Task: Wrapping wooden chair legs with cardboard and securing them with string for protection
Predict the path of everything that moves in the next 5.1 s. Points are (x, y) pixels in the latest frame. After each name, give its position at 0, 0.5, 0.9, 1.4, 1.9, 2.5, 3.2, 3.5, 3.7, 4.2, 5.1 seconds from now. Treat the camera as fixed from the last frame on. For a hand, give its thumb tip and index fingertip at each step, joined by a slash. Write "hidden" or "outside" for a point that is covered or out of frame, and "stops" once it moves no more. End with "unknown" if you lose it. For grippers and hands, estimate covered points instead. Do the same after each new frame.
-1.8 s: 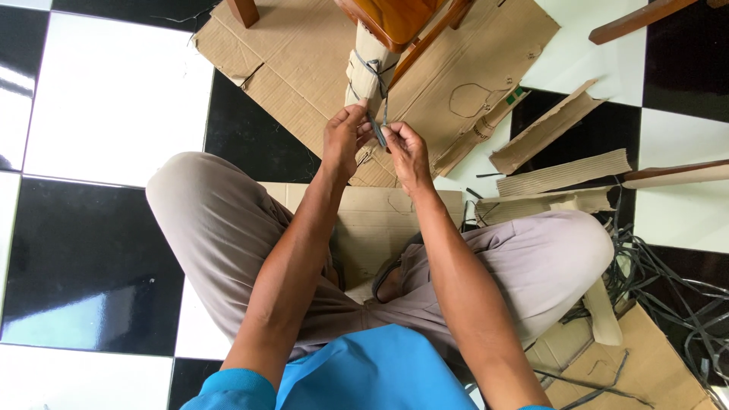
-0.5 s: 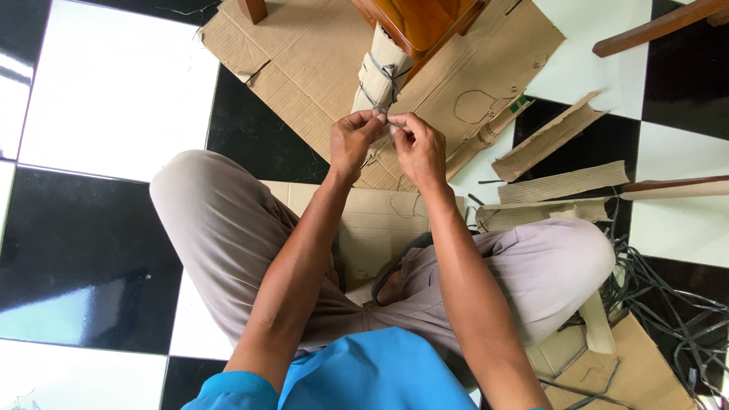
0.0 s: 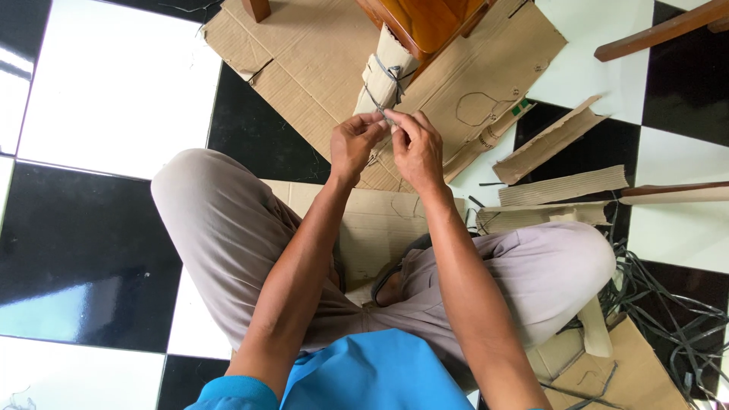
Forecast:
dark grey plastic string: (382, 114) (375, 106) (376, 102) (373, 95) (367, 89) (374, 97) (378, 93) stops
left hand: (386, 123)/(382, 117) (377, 116)/(377, 122) (370, 96)/(372, 101) (368, 97)/(369, 98) (364, 109)/(369, 94) (369, 105)/(358, 121) (365, 84)/(357, 102) (365, 86)/(357, 104) (361, 97)/(356, 117) (373, 119)/(363, 134) (377, 97)/(377, 99)
right hand: (396, 126)/(383, 114) (388, 118)/(377, 109) (384, 110)/(378, 103) (380, 99)/(378, 95) (380, 103)/(373, 99) (388, 105)/(383, 100) (398, 111)/(394, 110) (396, 111)/(394, 111) (400, 111)/(396, 105) (389, 107)/(384, 100) (385, 105)/(381, 102)

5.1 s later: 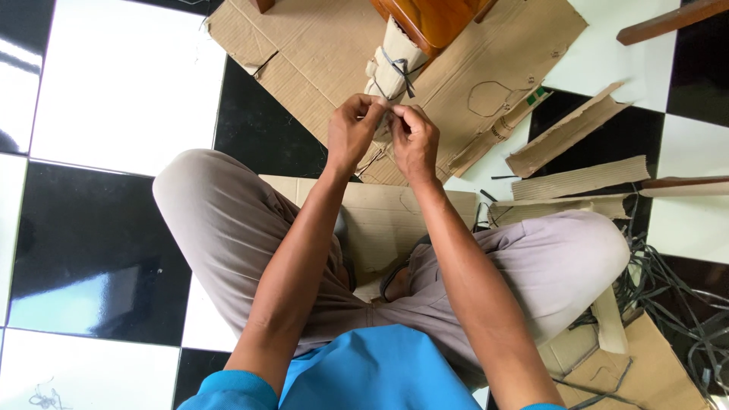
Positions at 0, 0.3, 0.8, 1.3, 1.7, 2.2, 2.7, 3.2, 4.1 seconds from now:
left hand: (384, 105)/(383, 106) (381, 105)/(381, 108) (381, 104)/(383, 110) (384, 114)/(389, 116) (392, 124)/(391, 116) (384, 120)/(380, 106) (378, 115)/(379, 113) (379, 111)/(378, 110) (375, 93)/(376, 95)
right hand: (391, 112)/(387, 110) (384, 117)/(377, 113) (386, 108)/(388, 108) (387, 115)/(386, 105) (391, 118)/(388, 108) (388, 117)/(387, 110) (382, 121)/(379, 108) (385, 116)/(384, 106) (385, 128)/(385, 123)

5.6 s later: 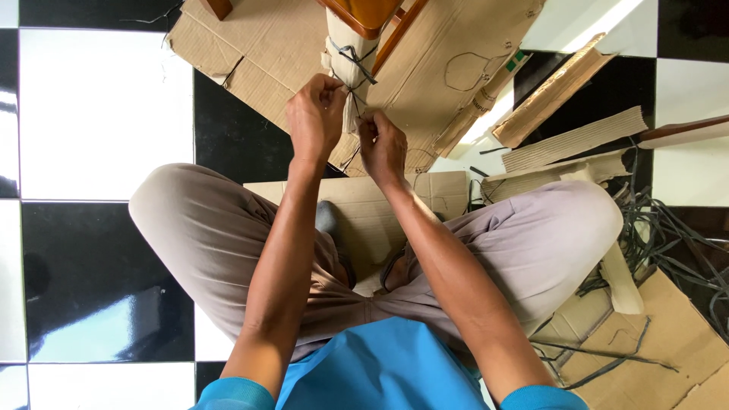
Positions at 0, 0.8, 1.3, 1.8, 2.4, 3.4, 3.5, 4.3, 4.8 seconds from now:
dark grey plastic string: (473, 189) (473, 189) (473, 189) (473, 189) (473, 189) (473, 189) (487, 213) (509, 180) (427, 153)
left hand: (342, 95)/(342, 92) (352, 102)/(352, 102) (348, 96)/(347, 96) (353, 101)/(349, 103) (355, 132)/(352, 137) (443, 216)/(443, 212) (445, 216)/(445, 214) (474, 180)/(476, 189) (415, 169)/(411, 170)
right hand: (358, 121)/(361, 125) (355, 127)/(357, 129) (350, 134)/(350, 131) (355, 147)/(356, 145) (382, 181)/(380, 183) (485, 215)/(484, 214) (493, 216)/(492, 215) (510, 177)/(509, 166) (455, 150)/(453, 155)

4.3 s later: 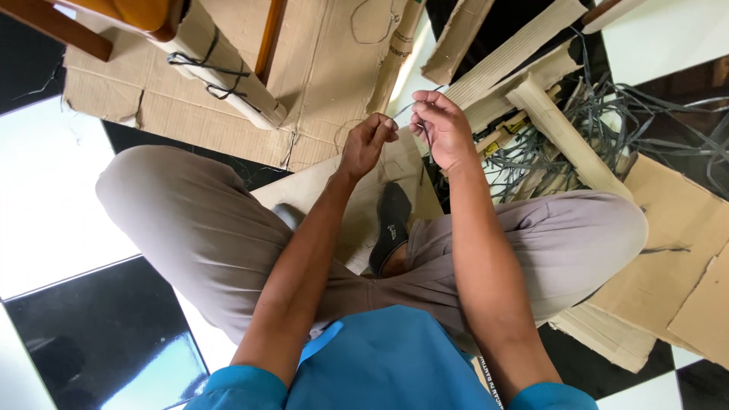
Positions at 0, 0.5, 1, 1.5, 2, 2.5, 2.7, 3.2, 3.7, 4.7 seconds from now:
dark grey plastic string: (417, 109) (335, 109) (286, 162) (309, 87) (290, 90) (251, 89) (256, 102) (263, 116) (272, 123) (274, 115)
left hand: (389, 121)/(397, 130) (333, 130)/(332, 133) (274, 154)/(273, 149) (212, 108)/(196, 89) (207, 78)/(200, 53) (221, 111)/(218, 105) (232, 110)/(231, 114) (252, 130)/(253, 134) (279, 141)/(278, 144) (276, 131)/(279, 134)
right hand: (418, 105)/(416, 94) (359, 97)/(359, 103) (264, 141)/(266, 133) (294, 47)/(295, 38) (263, 69)/(256, 75) (266, 79)/(264, 78) (272, 89)/(272, 91) (269, 101)/(273, 97) (269, 104)/(272, 101) (268, 108)/(272, 108)

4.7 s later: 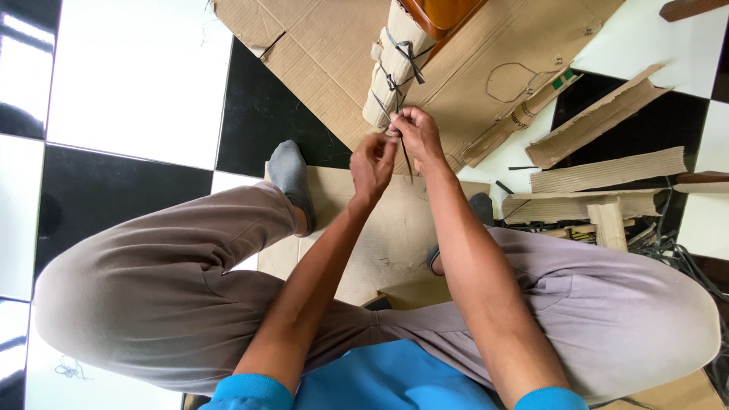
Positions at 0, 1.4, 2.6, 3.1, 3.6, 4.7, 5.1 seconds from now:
dark grey plastic string: (394, 123) (389, 135) (385, 107) stops
left hand: (394, 140)/(393, 143) (369, 177)/(370, 175) (379, 111)/(379, 114) (380, 120)/(382, 106) (380, 126)/(370, 136) (363, 102)/(357, 122) (365, 87)/(355, 103)

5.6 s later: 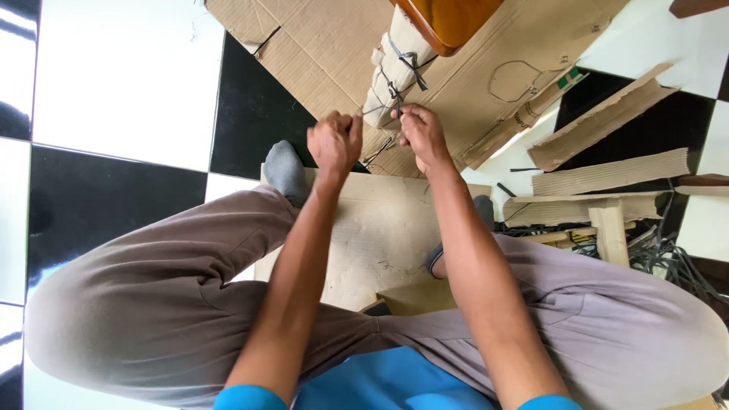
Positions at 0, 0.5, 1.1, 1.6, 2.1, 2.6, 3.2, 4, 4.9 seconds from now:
dark grey plastic string: (385, 109) (385, 124) (387, 122) (383, 117) stops
left hand: (360, 115)/(352, 136) (374, 136)/(362, 150) (382, 126)/(369, 146) (375, 116)/(373, 122) (377, 117)/(378, 118) (377, 116)/(378, 118) (376, 125)/(378, 126) (377, 122)/(375, 118) (370, 101)/(369, 104)
right hand: (402, 117)/(396, 107) (384, 126)/(384, 116) (380, 126)/(379, 122) (383, 125)/(382, 123) (381, 125)/(378, 125) (382, 122)/(389, 123) (382, 121)/(381, 115) (378, 127)/(378, 119) (378, 125)/(380, 124)

